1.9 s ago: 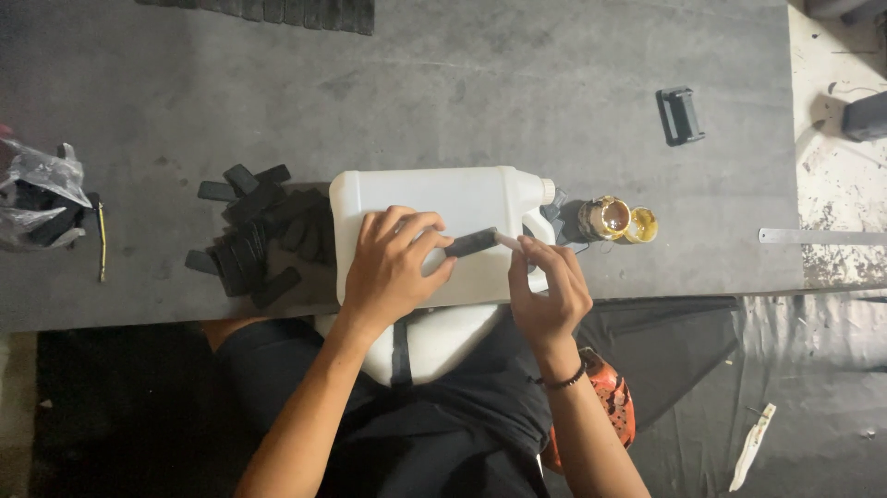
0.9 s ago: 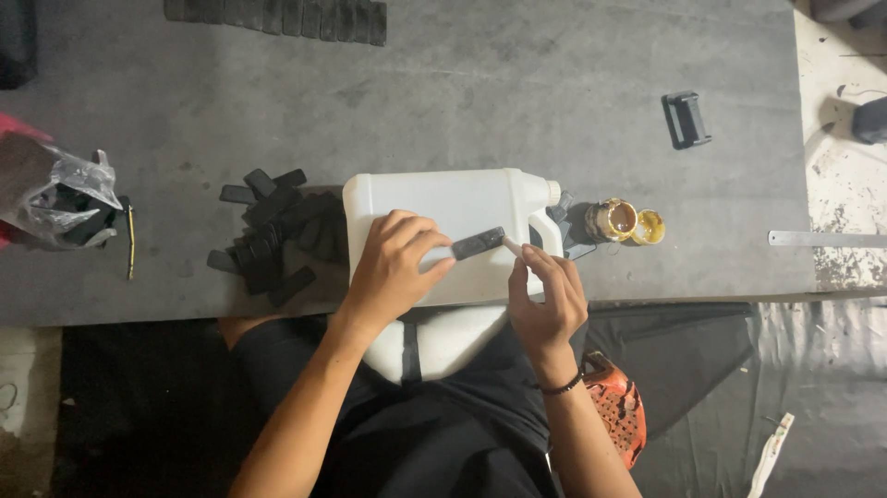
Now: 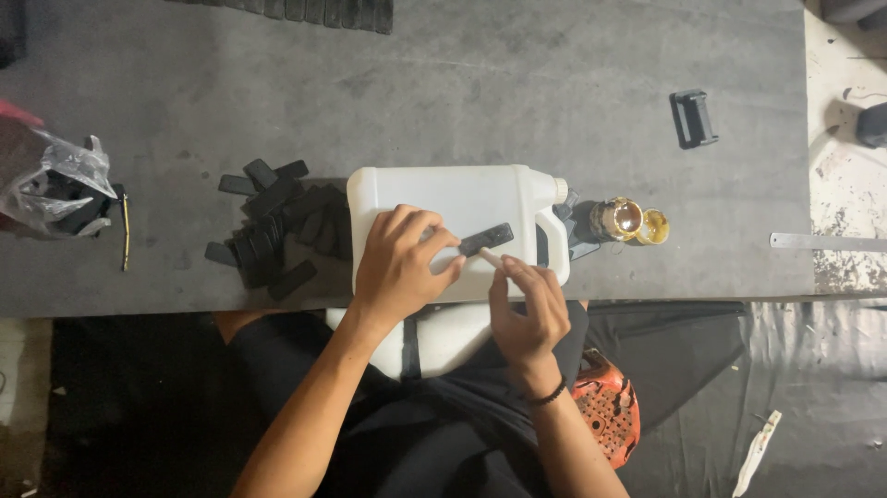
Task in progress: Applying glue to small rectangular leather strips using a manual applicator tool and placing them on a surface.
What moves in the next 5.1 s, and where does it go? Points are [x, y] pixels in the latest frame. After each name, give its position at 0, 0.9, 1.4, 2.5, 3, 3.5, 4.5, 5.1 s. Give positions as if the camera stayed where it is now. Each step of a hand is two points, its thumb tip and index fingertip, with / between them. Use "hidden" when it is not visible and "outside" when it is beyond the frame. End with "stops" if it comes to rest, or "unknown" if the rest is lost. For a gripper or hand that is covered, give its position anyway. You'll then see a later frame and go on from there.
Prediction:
white glue applicator stick: [498, 263] [490, 253] [486, 248] [520, 249] [522, 228] [503, 255] [555, 267] [537, 260]
left hand: [463, 256]/[452, 246] [469, 251]/[449, 245] [471, 253]/[451, 226] [465, 252]/[455, 243] stops
right hand: [504, 265]/[502, 257] [494, 258]/[492, 255] [493, 253]/[488, 244] [530, 253]/[531, 244] [530, 229]/[527, 219] [507, 257]/[505, 253] [575, 275]/[586, 264] [545, 264]/[553, 254]

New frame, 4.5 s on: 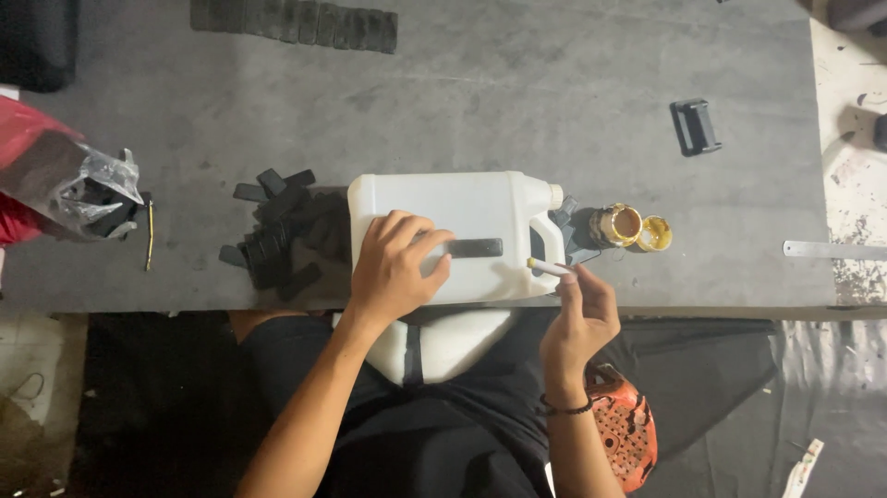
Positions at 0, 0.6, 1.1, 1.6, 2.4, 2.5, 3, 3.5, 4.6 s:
small black leather strip: [474, 248] [482, 247] [480, 246] [476, 244] [418, 60] [411, 46] [423, 29] stops
white glue applicator stick: [549, 268] [527, 260] [522, 257] [558, 253] [493, 179] [493, 182] [508, 213] [523, 163] [448, 10]
left hand: [447, 255]/[450, 241] [455, 253]/[454, 241] [458, 255]/[455, 238] [459, 255]/[451, 244] [420, 73]/[406, 64] [416, 63]/[402, 54] [425, 53]/[405, 57] [416, 57]/[403, 69] [406, 98]/[407, 78]
right hand: [568, 275]/[580, 265] [536, 263]/[543, 253] [530, 261]/[535, 251] [578, 263]/[588, 252] [508, 183]/[512, 177] [510, 187]/[511, 179] [524, 215]/[520, 212] [539, 156]/[547, 162] [466, 5]/[463, 8]

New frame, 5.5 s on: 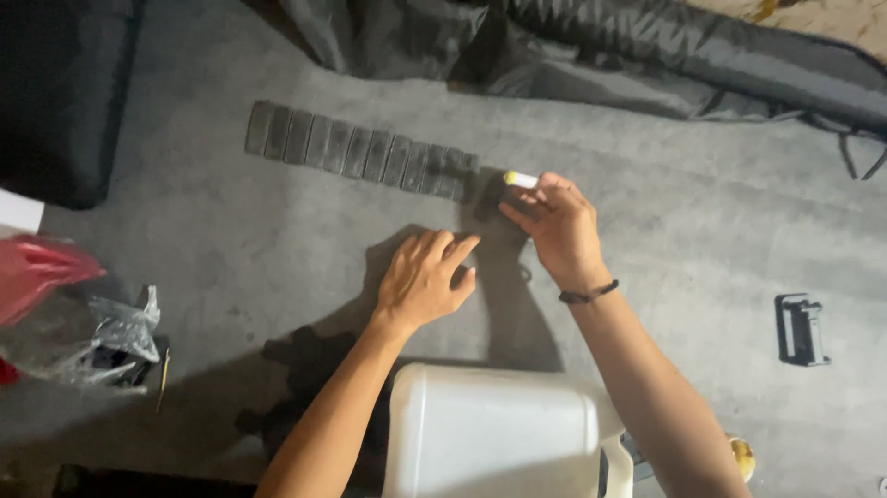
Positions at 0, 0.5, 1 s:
white glue applicator stick: [525, 181] [522, 165] [521, 162]
left hand: [470, 270]/[477, 244] [473, 270]/[479, 228] [482, 261]/[478, 212]
right hand: [544, 186]/[543, 182] [541, 169]/[541, 164] [540, 169]/[539, 163]

